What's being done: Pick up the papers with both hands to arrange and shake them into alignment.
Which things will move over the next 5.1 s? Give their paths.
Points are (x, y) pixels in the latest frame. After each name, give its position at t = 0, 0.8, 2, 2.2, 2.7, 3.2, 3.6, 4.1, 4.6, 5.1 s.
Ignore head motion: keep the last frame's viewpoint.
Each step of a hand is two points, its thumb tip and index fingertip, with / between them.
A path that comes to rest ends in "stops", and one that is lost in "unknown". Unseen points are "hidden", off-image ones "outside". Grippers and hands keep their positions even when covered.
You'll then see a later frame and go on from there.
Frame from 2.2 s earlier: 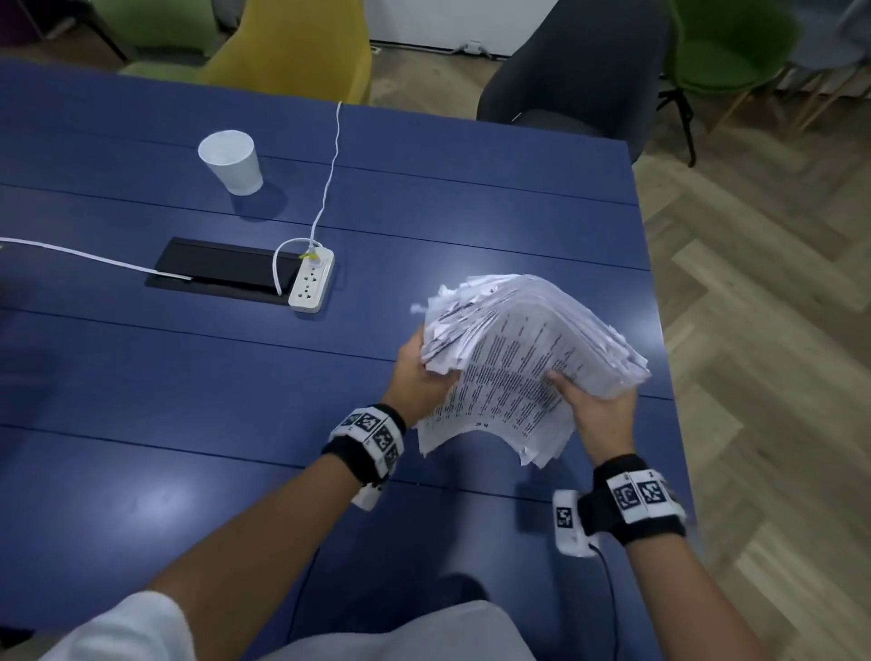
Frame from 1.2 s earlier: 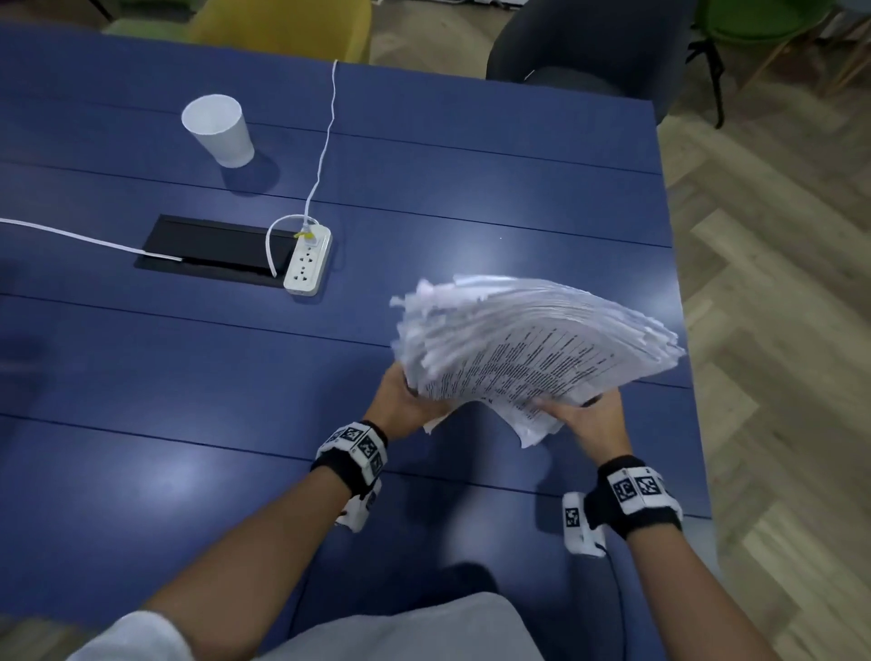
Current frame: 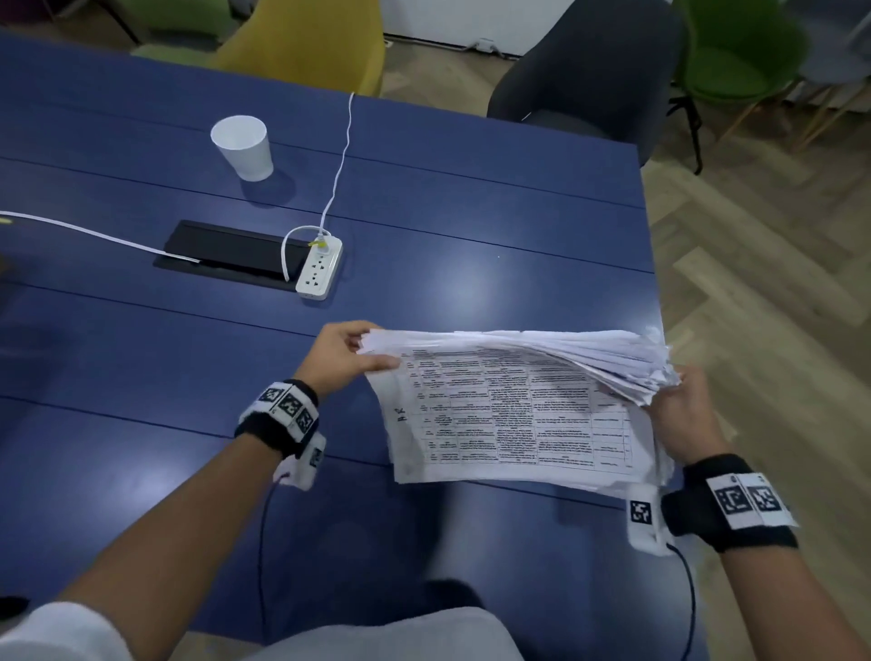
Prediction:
stack of printed papers: (517, 406) (482, 386) (484, 388) (479, 371) (488, 366) (502, 351) (515, 374) (510, 354) (501, 347) (499, 369)
left hand: (397, 367)/(393, 344) (401, 429)/(395, 397) (410, 385)/(406, 363) (409, 348)/(391, 347) (418, 335)/(432, 315) (447, 339)/(421, 319) (436, 372)/(436, 336) (461, 350)/(458, 326) (411, 344)/(433, 304) (448, 365)/(442, 319)
right hand: (610, 385)/(608, 367) (545, 435)/(562, 412) (566, 410)/(576, 388) (575, 411)/(585, 388) (524, 333)/(521, 322) (563, 338)/(574, 316) (566, 385)/(590, 339) (549, 367)/(568, 335) (563, 359)/(561, 338) (556, 379)/(574, 326)

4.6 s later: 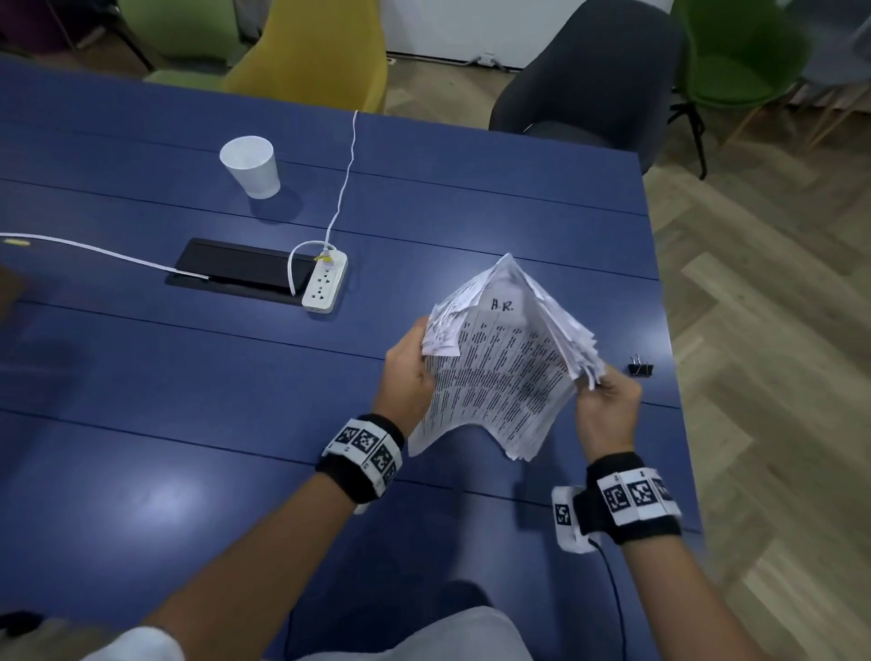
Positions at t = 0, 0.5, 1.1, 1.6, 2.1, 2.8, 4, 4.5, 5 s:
stack of printed papers: (504, 357) (501, 379) (504, 365) (489, 415) (468, 465) (486, 467) (489, 460) (490, 474) (490, 479)
left hand: (414, 356)/(435, 316) (450, 376)/(444, 331) (454, 361)/(445, 338) (441, 388)/(439, 378) (433, 451)/(426, 438) (442, 445)/(425, 396) (440, 396)/(443, 351) (426, 406)/(438, 396) (439, 395)/(440, 390)
right hand: (565, 368)/(563, 347) (558, 388)/(575, 335) (548, 376)/(565, 345) (586, 348)/(597, 331) (538, 393)/(543, 397) (533, 409)/(533, 409) (564, 380)/(564, 375) (556, 386)/(551, 382) (553, 390)/(546, 378)

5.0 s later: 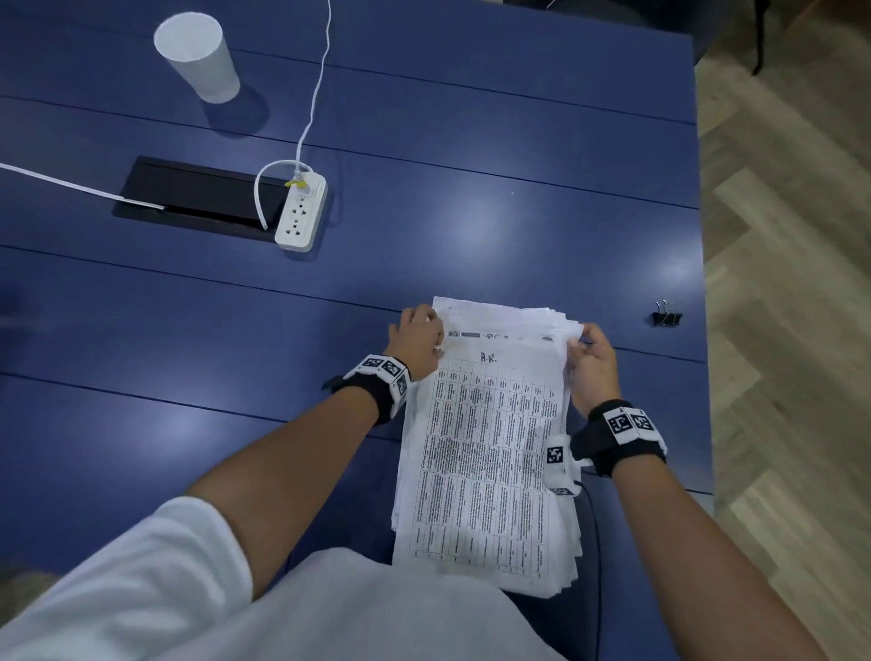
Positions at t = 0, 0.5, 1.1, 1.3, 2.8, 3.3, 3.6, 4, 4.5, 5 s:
stack of printed papers: (490, 443) (488, 449) (480, 433) (481, 421) (481, 430) (482, 431) (479, 429) (483, 427) (481, 427) (500, 436)
left hand: (435, 350)/(437, 345) (445, 372)/(450, 335) (440, 340)/(440, 329) (440, 314)/(439, 307) (487, 335)/(503, 334) (497, 325)/(508, 326) (505, 324)/(523, 315) (506, 324)/(524, 303) (474, 348)/(469, 282) (469, 396)/(428, 355)
right hand: (566, 346)/(558, 333) (562, 349)/(548, 345) (569, 352)/(569, 331) (555, 345)/(559, 341) (546, 348)/(537, 351) (534, 381)/(527, 378) (542, 370)/(528, 375) (557, 364)/(540, 369) (565, 349)/(566, 348) (579, 363)/(581, 358)

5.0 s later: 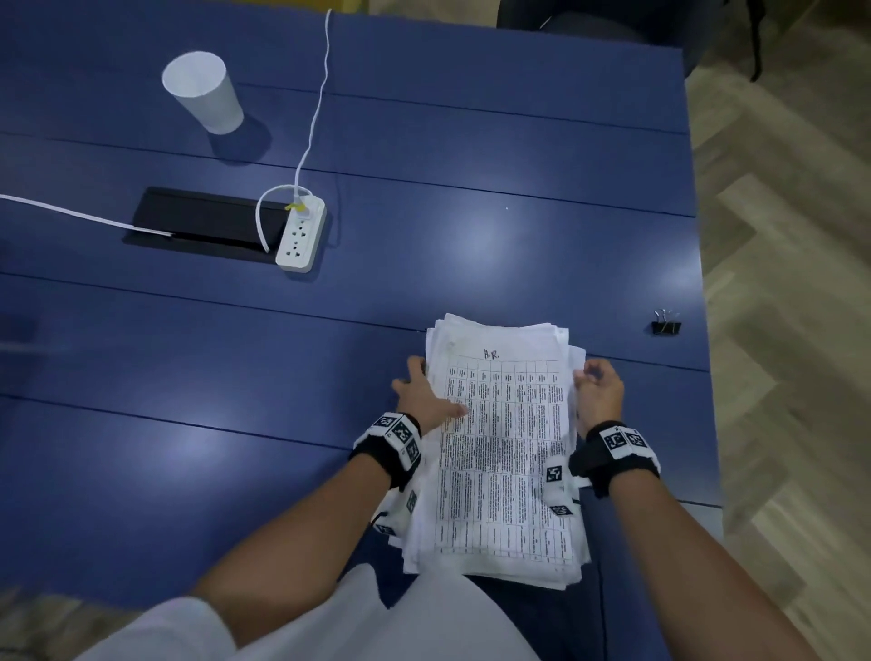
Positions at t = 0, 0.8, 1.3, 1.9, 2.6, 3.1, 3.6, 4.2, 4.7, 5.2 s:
stack of printed papers: (499, 450) (478, 448) (448, 427) (480, 447) (497, 426) (510, 343) (522, 360) (516, 324) (496, 307) (502, 316)
single printed sheet: hidden (601, 391) (596, 408) hidden hidden hidden hidden hidden hidden hidden
left hand: (466, 410)/(426, 370) (436, 418)/(431, 402) (408, 411)/(399, 376) (440, 425)/(439, 396) (466, 395)/(439, 372) (445, 348)/(437, 324) (466, 367)/(430, 291) (465, 314)/(450, 276) (461, 297)/(458, 252) (448, 312)/(442, 270)
right hand: (578, 375)/(579, 370) (664, 370)/(669, 374) (611, 437)/(627, 437) (543, 424)/(530, 431) (518, 419)/(556, 398) (540, 386)/(548, 363) (570, 376)/(618, 307) (588, 323)/(636, 259) (528, 291)/(533, 179) (572, 324)/(590, 273)

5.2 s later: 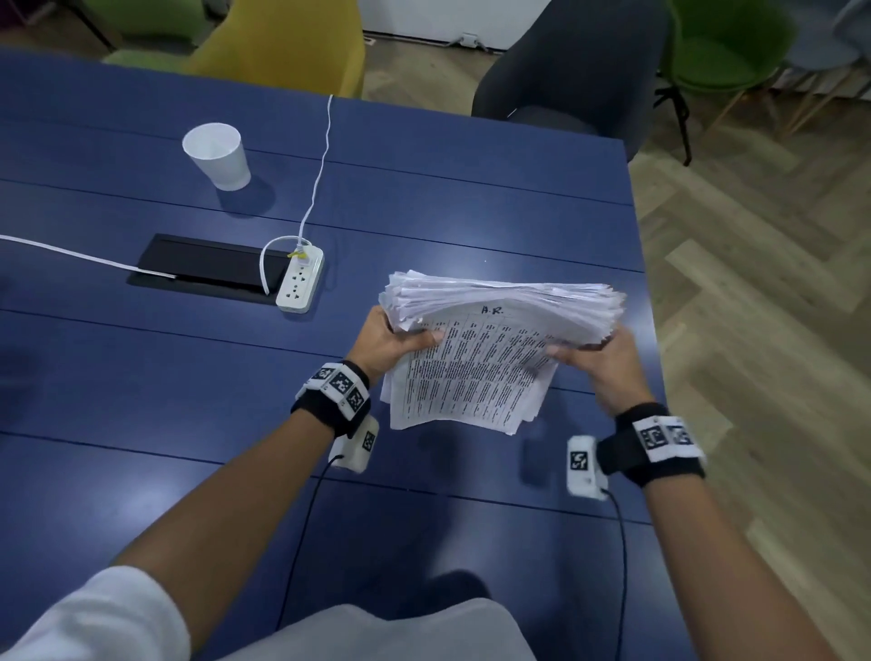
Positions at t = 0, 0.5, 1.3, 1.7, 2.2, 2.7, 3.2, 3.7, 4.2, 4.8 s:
stack of printed papers: (487, 346) (499, 351) (482, 444) (481, 452) (481, 450) (473, 464) (460, 454) (467, 477) (482, 476) (473, 494)
left hand: (440, 343)/(436, 308) (447, 371)/(437, 355) (436, 328)/(425, 294) (451, 341)/(455, 339) (439, 338)/(452, 343) (430, 353)/(440, 355) (424, 326)/(439, 329) (436, 348)/(459, 352) (424, 284)/(425, 289) (413, 371)/(417, 373)
right hand: (546, 352)/(558, 311) (517, 371)/(536, 339) (509, 431)/(525, 415) (512, 438)/(519, 424) (509, 434)/(514, 414) (499, 446)/(505, 432) (495, 457)/(500, 437) (491, 454)/(493, 436) (517, 459)/(518, 438) (497, 471)/(507, 456)

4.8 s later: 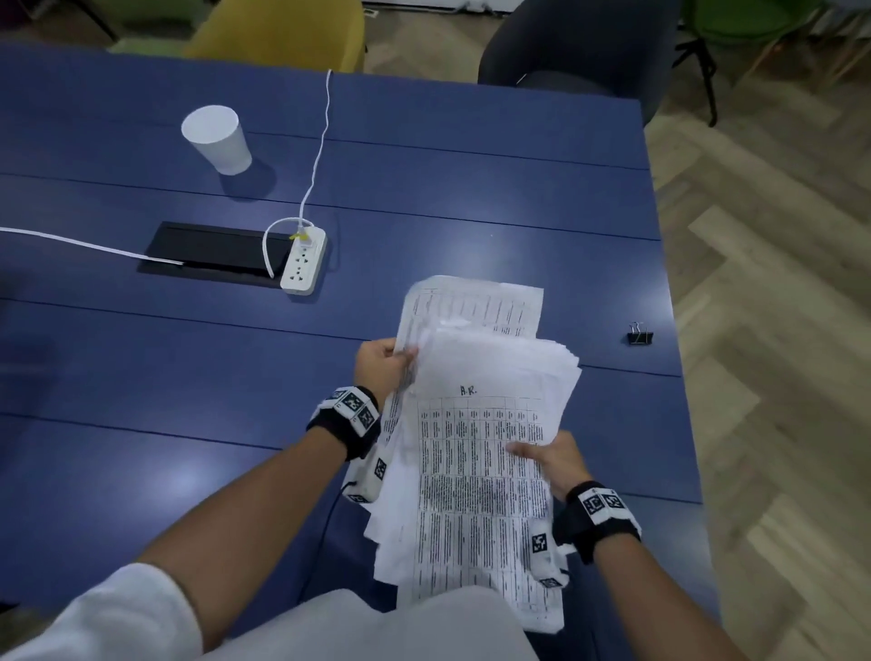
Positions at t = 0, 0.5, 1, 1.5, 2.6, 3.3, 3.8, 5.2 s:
stack of printed papers: (479, 470) (560, 460) (501, 420) (474, 437) (501, 340) (500, 332) (440, 336) (480, 377)
single printed sheet: (463, 311) (364, 337) hidden hidden hidden hidden hidden hidden
left hand: (415, 348)/(420, 351) (301, 308)/(312, 306) (416, 387)/(424, 389) (447, 431)/(429, 414) (451, 326)/(442, 287) (450, 363)/(444, 348) (441, 372)/(436, 377) (398, 388)/(391, 360)
right hand: (502, 447)/(514, 432) (592, 438)/(621, 428) (529, 404)/(531, 379) (502, 397)/(524, 393) (550, 340)/(570, 306) (525, 373)/(537, 346) (491, 389)/(499, 368) (550, 410)/(560, 377)

